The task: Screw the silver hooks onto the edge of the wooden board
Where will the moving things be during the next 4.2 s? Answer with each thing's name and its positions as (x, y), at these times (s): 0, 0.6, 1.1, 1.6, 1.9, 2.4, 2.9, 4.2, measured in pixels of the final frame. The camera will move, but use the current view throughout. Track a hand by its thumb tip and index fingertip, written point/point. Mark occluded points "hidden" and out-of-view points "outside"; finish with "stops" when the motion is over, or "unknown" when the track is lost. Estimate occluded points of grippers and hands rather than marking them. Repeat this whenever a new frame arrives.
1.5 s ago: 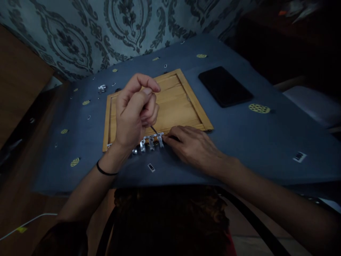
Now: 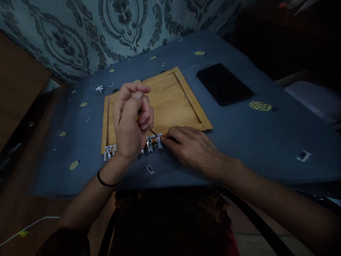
yellow and black screwdriver: (143, 122) (153, 123) (155, 125) (155, 125) (128, 109) (134, 115) (140, 117) (150, 123)
left hand: (150, 84)/(149, 94) (158, 54)/(167, 99) (172, 59)/(170, 100) (168, 54)/(167, 102) (110, 41)/(141, 94) (126, 61)/(148, 104) (142, 64)/(155, 106) (154, 66)/(163, 100)

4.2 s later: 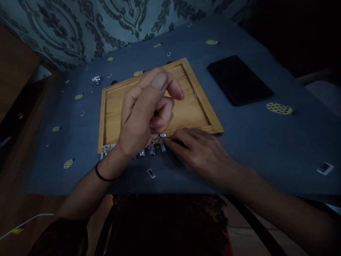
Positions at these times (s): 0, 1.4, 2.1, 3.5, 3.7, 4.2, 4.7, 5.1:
yellow and black screwdriver: (157, 128) (95, 117) hidden (203, 103) (193, 107) (172, 112) (169, 117) (159, 118)
right hand: (172, 143)/(167, 142) (175, 143)/(168, 143) (148, 137)/(153, 85) (186, 110)/(186, 103) (180, 110)/(182, 112) (159, 112)/(166, 110) (161, 118)/(163, 115) (149, 121)/(151, 115)

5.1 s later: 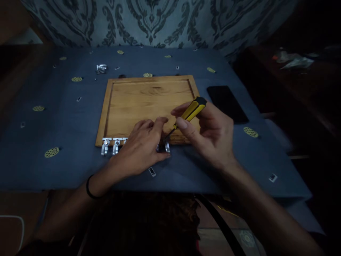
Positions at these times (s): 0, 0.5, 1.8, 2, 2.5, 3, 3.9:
yellow and black screwdriver: (184, 119) (189, 118) (188, 118) (187, 121) (179, 125) (180, 126) (194, 124)
left hand: (167, 152)/(168, 122) (166, 152)/(168, 130) (168, 152)/(168, 128) (167, 151)/(168, 130) (168, 152)/(168, 128) (167, 151)/(169, 129) (167, 153)/(170, 124)
right hand: (174, 121)/(175, 116) (199, 67)/(195, 122) (195, 67)/(186, 116) (200, 83)/(201, 126) (208, 48)/(195, 122) (219, 48)/(199, 118) (232, 61)/(212, 125)

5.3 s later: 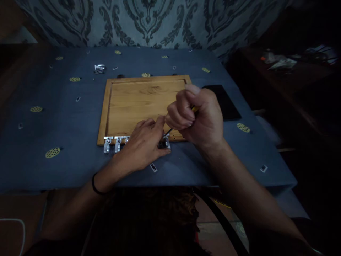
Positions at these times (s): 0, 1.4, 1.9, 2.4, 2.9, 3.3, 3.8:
yellow and black screwdriver: (181, 120) (236, 114) (183, 102) (163, 98) stops
left hand: (168, 148)/(168, 126) (128, 127)/(127, 118) (68, 118)/(71, 123) (88, 99)/(89, 97) (97, 72)/(93, 67) (103, 74)/(100, 67) (103, 79)/(101, 73)
right hand: (187, 74)/(195, 120) (258, 76)/(253, 114) unknown

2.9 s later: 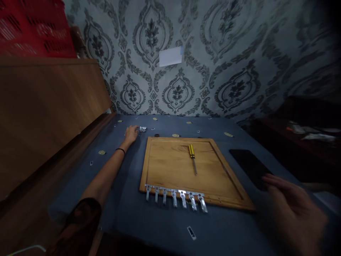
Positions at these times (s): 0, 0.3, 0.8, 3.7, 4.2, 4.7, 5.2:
right hand: (266, 184)/(264, 180) (266, 184)/(263, 182) (259, 186)/(254, 182) unknown

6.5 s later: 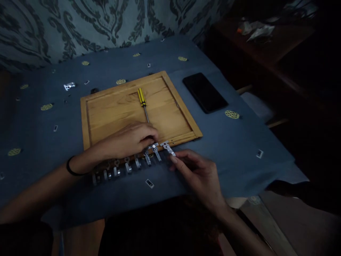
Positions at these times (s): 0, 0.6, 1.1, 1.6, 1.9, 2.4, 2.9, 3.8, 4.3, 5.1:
left hand: (153, 140)/(158, 145) (152, 141)/(157, 146) (158, 140)/(162, 145) (159, 141)/(158, 145) (157, 142)/(157, 146) (158, 141)/(157, 146) stops
right hand: (170, 157)/(170, 158) (167, 157)/(167, 159) (168, 157)/(165, 159) (167, 159)/(165, 161) (169, 158)/(164, 158) (172, 157)/(166, 155) (171, 157)/(165, 156) (171, 158)/(165, 157) (174, 157)/(169, 153) (177, 157)/(165, 150)

